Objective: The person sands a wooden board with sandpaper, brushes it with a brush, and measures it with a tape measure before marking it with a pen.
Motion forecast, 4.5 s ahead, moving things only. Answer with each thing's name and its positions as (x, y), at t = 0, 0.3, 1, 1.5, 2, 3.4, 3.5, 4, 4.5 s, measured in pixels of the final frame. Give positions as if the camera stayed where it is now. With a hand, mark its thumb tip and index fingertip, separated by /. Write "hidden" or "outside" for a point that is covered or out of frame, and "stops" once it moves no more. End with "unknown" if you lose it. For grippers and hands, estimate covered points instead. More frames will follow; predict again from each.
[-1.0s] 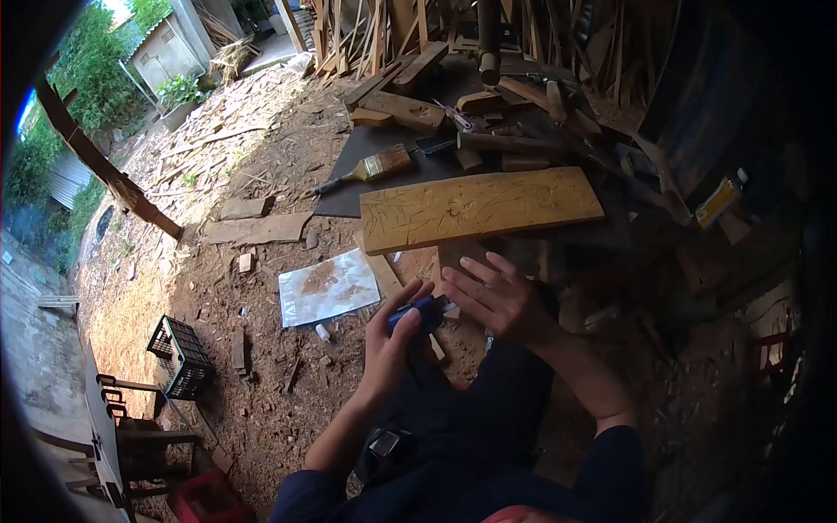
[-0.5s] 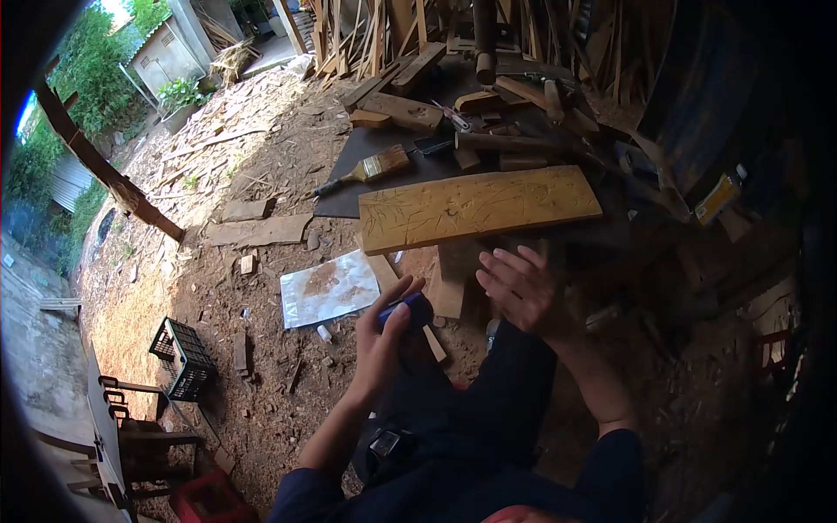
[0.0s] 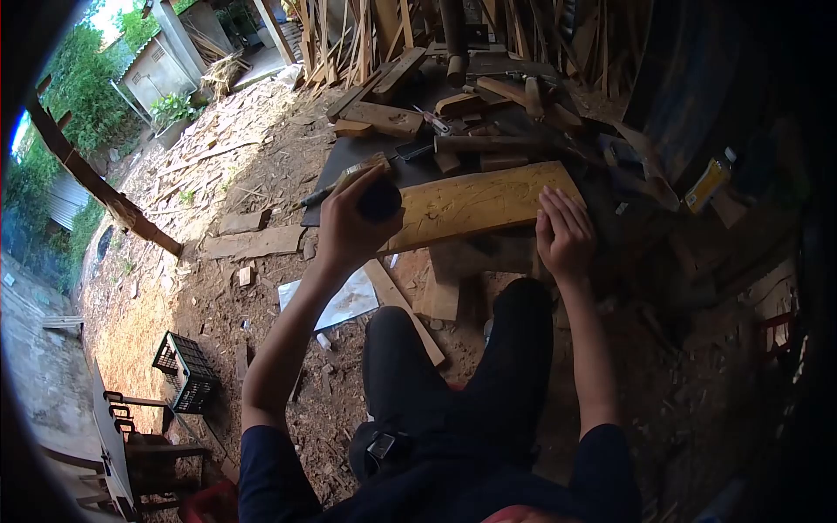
blue tape measure: (379, 200) (389, 170) hidden hidden (376, 168) stops
blue ballpoint pen: hidden hidden hidden hidden hidden (510, 278) (520, 277) (565, 174) (539, 189)
left hand: (396, 212)/(383, 167) (401, 183)/(392, 151) (404, 164)/(403, 158) (411, 162)/(405, 158) (406, 161)/(405, 158) (476, 324)/(476, 314) (481, 319)/(479, 302) (483, 218)/(461, 169) (487, 234)/(457, 169)
right hand: (544, 210)/(544, 196) (549, 208)/(547, 197) (549, 210)/(546, 197) (549, 210)/(546, 196) (551, 211)/(546, 199) (455, 325)/(470, 274) (473, 317)/(490, 271) (535, 193)/(555, 170) (532, 175)/(517, 171)

